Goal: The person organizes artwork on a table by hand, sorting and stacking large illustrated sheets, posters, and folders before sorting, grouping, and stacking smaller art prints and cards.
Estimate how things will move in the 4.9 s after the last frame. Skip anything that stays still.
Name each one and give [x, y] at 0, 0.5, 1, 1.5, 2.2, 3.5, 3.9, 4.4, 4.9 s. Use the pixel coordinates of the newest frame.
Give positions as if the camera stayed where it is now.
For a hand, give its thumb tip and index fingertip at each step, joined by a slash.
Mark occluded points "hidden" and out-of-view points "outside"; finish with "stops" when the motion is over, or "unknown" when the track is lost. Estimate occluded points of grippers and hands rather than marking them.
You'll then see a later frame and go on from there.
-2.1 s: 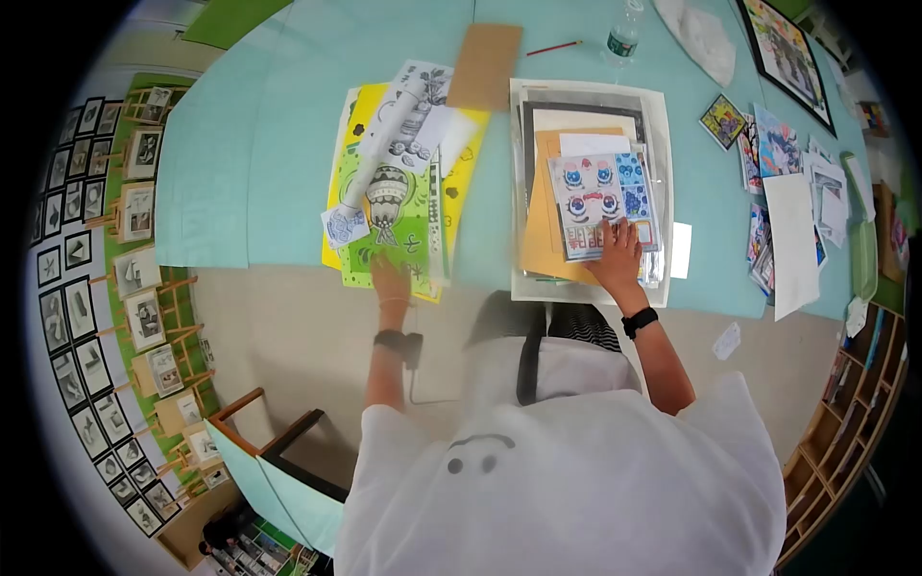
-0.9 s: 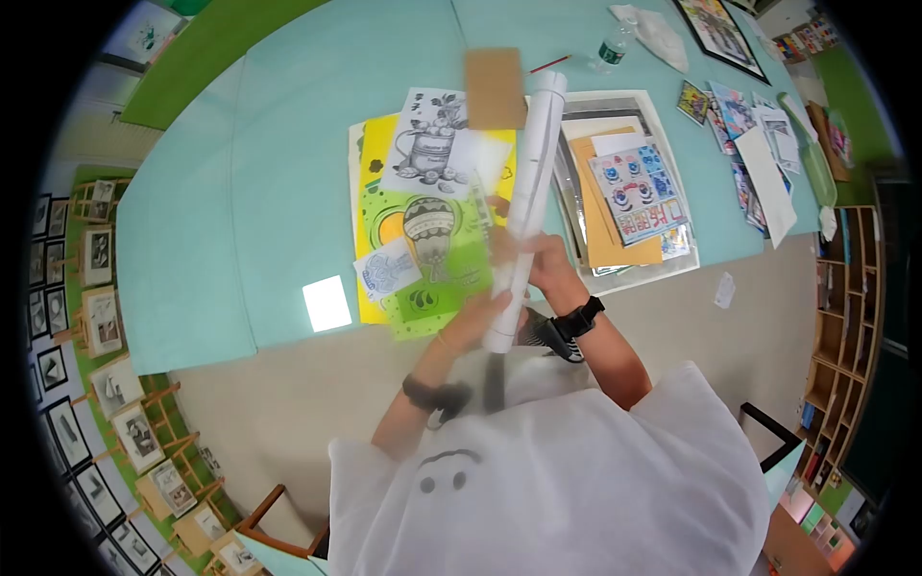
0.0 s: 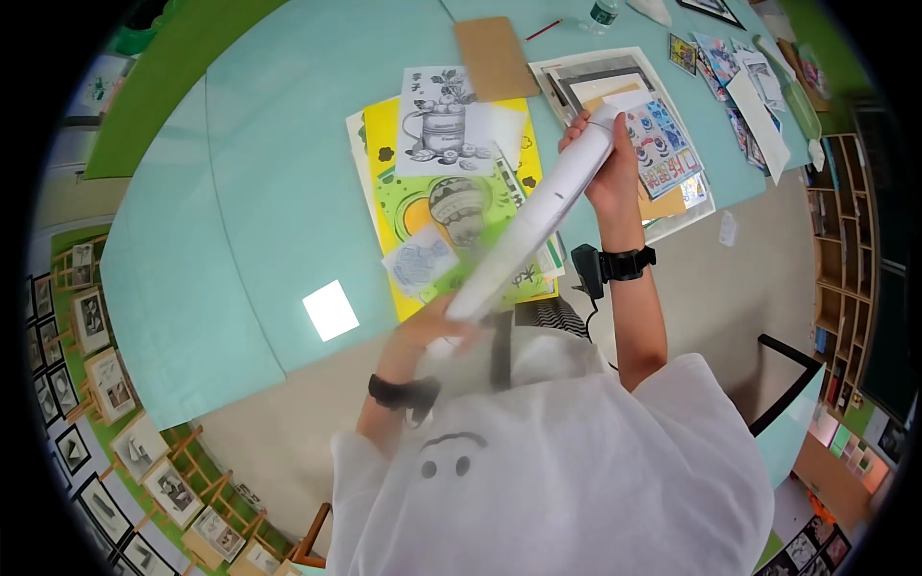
rolled white paper: [537, 216] [286, 219] [269, 242] stops
yellow cartoon girl poster: [455, 202] [455, 202] [445, 207] [411, 213] [376, 228] [394, 219] [399, 215] [436, 208] [429, 193]
stack of drawings with green sheet: [458, 230] [458, 230] [448, 240] [423, 243] [390, 264] [410, 247] [413, 243] [448, 228] [438, 222]
translucent calligraphy sheet: hidden hidden hidden hidden hidden [404, 147] [411, 144] [468, 128] [454, 119]
left hand: [472, 326]/[484, 305] [316, 268]/[295, 269] [397, 251]/[381, 261] [375, 268]/[367, 265] [357, 310]/[339, 303] [352, 278]/[328, 298] [358, 274]/[352, 289] [378, 241]/[376, 249] [374, 238]/[358, 214]
right hand: [622, 118]/[583, 113] [502, 205]/[531, 187] [507, 210]/[540, 201] [483, 207]/[497, 180] [377, 187]/[400, 165] [474, 221]/[489, 205] [465, 224]/[486, 203] [505, 205]/[509, 209] [486, 215]/[493, 197]

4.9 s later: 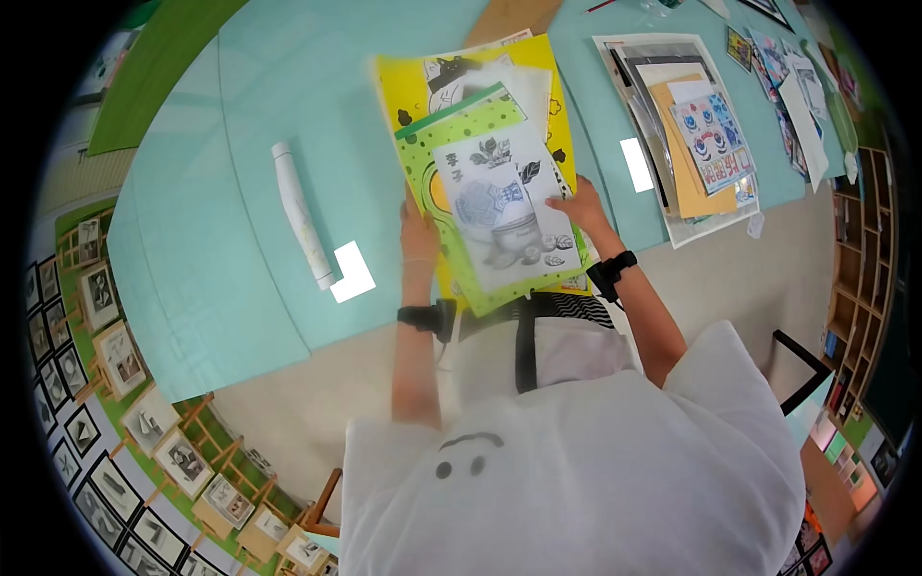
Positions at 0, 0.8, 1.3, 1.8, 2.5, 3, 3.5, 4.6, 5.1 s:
yellow cartoon girl poster: [483, 166] [551, 155] [498, 163] [533, 150] [490, 151] [488, 155] [456, 151] [244, 269] [267, 264]
stack of drawings with green sheet: [493, 199] [558, 196] [507, 181] [545, 178] [502, 164] [499, 169] [503, 171] [514, 172] [517, 167]
translucent calligraphy sheet: [521, 89] [612, 91] [551, 87] [570, 83] [535, 66] [537, 76] hidden [541, 83] [541, 83]
left hand: [423, 213]/[405, 186] [476, 226]/[464, 214] [426, 222]/[418, 221] [493, 227]/[471, 193] [429, 191]/[439, 200] [426, 203]/[433, 201] [420, 218]/[410, 200] [258, 343]/[245, 340] [295, 259]/[281, 249]
right hand: [551, 198]/[558, 178] [622, 218]/[622, 207] [573, 174]/[578, 164] [602, 186]/[609, 173] [566, 162]/[561, 161] [561, 174]/[551, 173] [507, 193]/[515, 151] [523, 179]/[526, 149] [563, 157]/[587, 142]

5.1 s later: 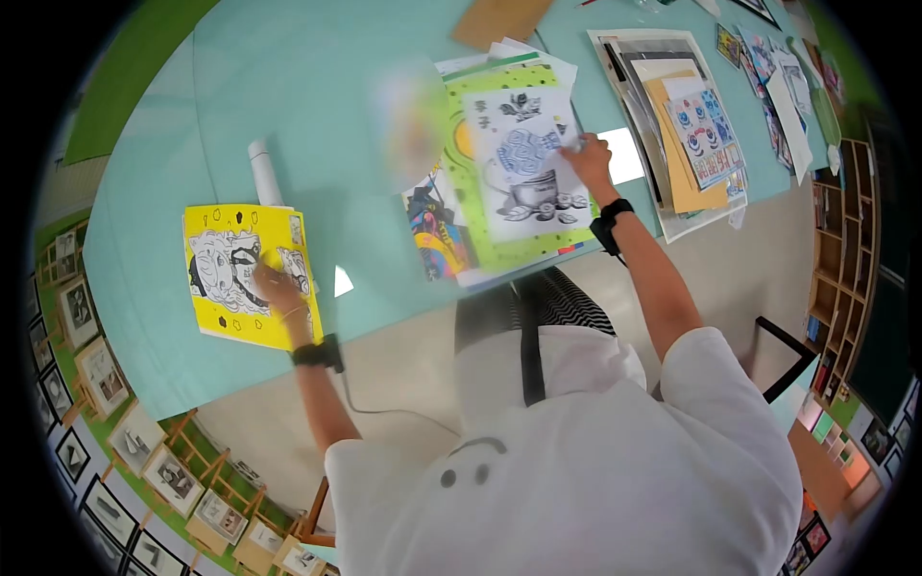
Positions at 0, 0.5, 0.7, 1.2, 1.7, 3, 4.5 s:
stack of drawings with green sheet: [511, 163] [495, 162] [504, 159] [498, 161] [517, 160] [540, 149] [554, 147]
translucent calligraphy sheet: [550, 66] [550, 66] [550, 66] [550, 66] [584, 81] [643, 78] hidden
left hand: [278, 266]/[263, 256] [437, 180]/[399, 189] [462, 194]/[399, 190] [457, 197]/[398, 196] [435, 178]/[435, 183] [455, 180]/[437, 170] [405, 168]/[407, 138]
right hand: [559, 153]/[583, 138] [539, 146]/[560, 133] [539, 120]/[538, 106] [620, 125]/[617, 118] [531, 162]/[562, 141] [554, 170]/[551, 144] [566, 138]/[551, 112]

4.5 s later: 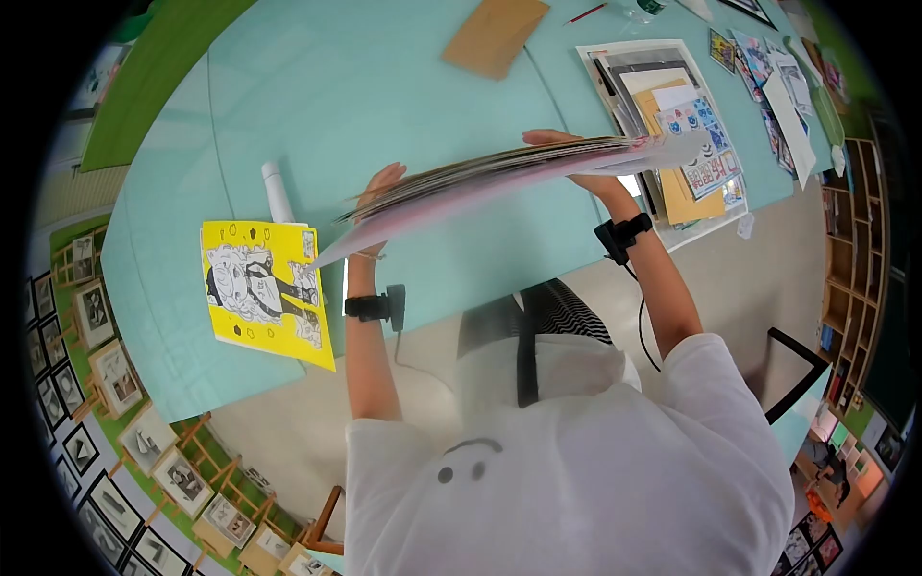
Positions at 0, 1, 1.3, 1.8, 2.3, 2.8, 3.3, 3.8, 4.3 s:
stack of drawings with green sheet: [497, 173] [511, 215] [504, 195] [478, 184] [466, 187] stops
translucent calligraphy sheet: hidden hidden hidden [531, 95] [534, 112] [565, 90] [496, 179] [480, 197] [461, 198]
left hand: [395, 192]/[398, 164] [408, 185]/[413, 164] [421, 187]/[418, 170] [448, 222]/[436, 216] [500, 227]/[478, 191] [522, 249]/[507, 208] [468, 238]/[449, 215] [476, 262]/[473, 243] [453, 241]/[452, 242]
right hand: [544, 157]/[531, 133] [565, 159]/[547, 142] [565, 158]/[554, 144] [531, 195]/[535, 182] [541, 158]/[550, 157] [608, 96]/[610, 87] [544, 141]/[543, 117] [515, 171]/[518, 116] [501, 162]/[504, 155]

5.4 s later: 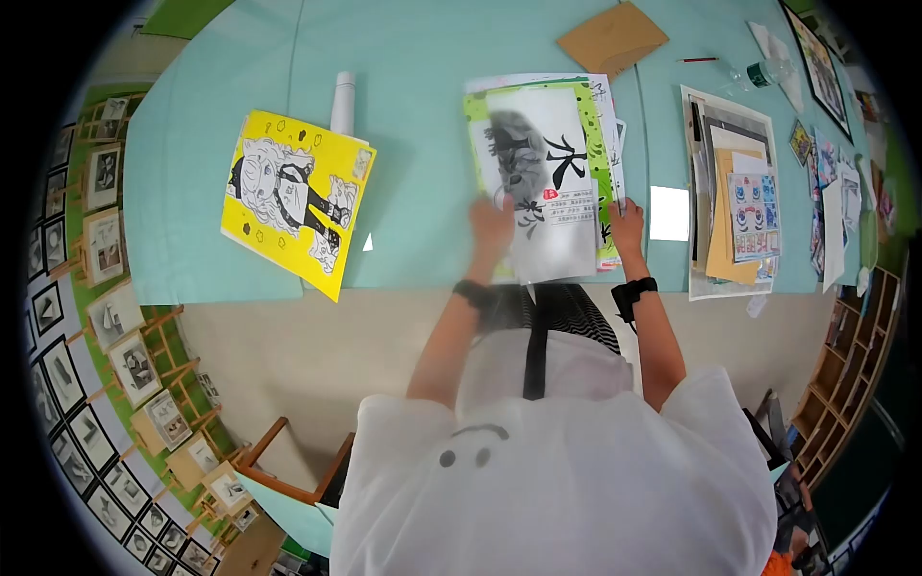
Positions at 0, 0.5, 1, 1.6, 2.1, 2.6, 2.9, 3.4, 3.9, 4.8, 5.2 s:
rolled white paper: [343, 105] [343, 105] [343, 105] [343, 105] [343, 105] [343, 105] [343, 105] [388, 94] [585, 147] [561, 144] [556, 142]
yellow cartoon girl poster: [295, 194] [295, 194] [278, 182] [275, 163] [533, 160] [550, 172] [551, 174] [553, 174] [553, 174] [574, 169] [559, 169]
left hand: [507, 197]/[486, 196] [463, 218]/[443, 201] [291, 254]/[296, 243] [297, 262]/[295, 253] [448, 279]/[445, 260] [470, 193]/[469, 205] [466, 206]/[430, 198] [414, 163]/[384, 151] [526, 169]/[529, 130] [585, 266]/[572, 237] [670, 290]/[664, 275]
right hand: [610, 207]/[624, 199] [612, 207]/[641, 200] [616, 212]/[630, 199] [567, 205]/[562, 192] [612, 205]/[608, 178] [624, 192]/[641, 181] [629, 196]/[656, 192] [644, 243]/[660, 233] [648, 246]/[665, 233] [772, 273]/[785, 274] [786, 271]/[785, 269]

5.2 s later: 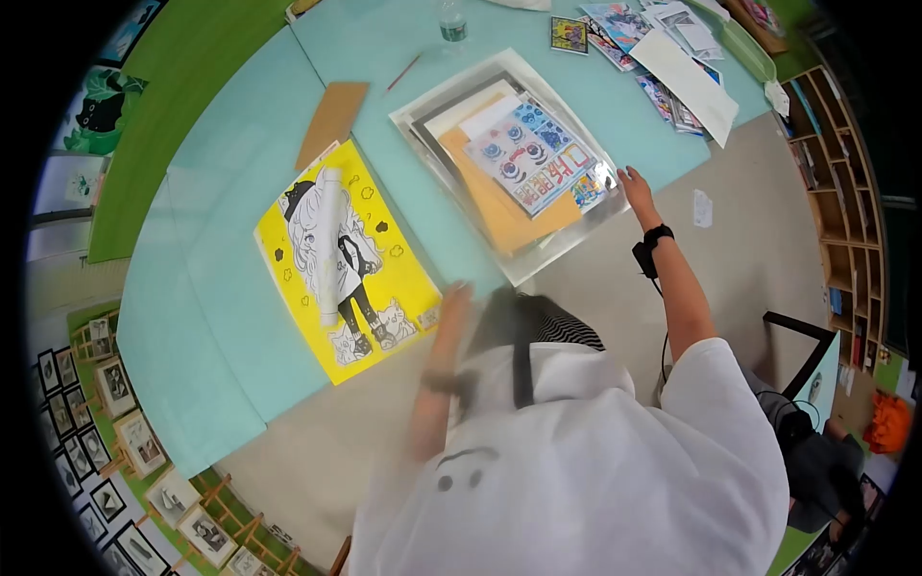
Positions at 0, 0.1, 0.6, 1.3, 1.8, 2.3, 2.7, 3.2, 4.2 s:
stack of folders and posters: [513, 161] [517, 162] [510, 160] [510, 160] [504, 164] [504, 159] [491, 157] [464, 163] [495, 149]
left hand: [474, 292]/[467, 282] [512, 283]/[508, 272] [510, 288]/[497, 283] [513, 285]/[509, 288] [491, 280]/[491, 286] [493, 278]/[490, 284] [488, 281]/[486, 286] [456, 281]/[461, 286] [703, 183]/[695, 200]
right hand: [615, 170]/[626, 168] [613, 157]/[623, 158] [583, 128]/[593, 131] [579, 119]/[583, 122] [567, 115]/[575, 115] [556, 111]/[564, 109] [544, 106]/[543, 101] [508, 106]/[509, 102] [737, 148]/[727, 153]

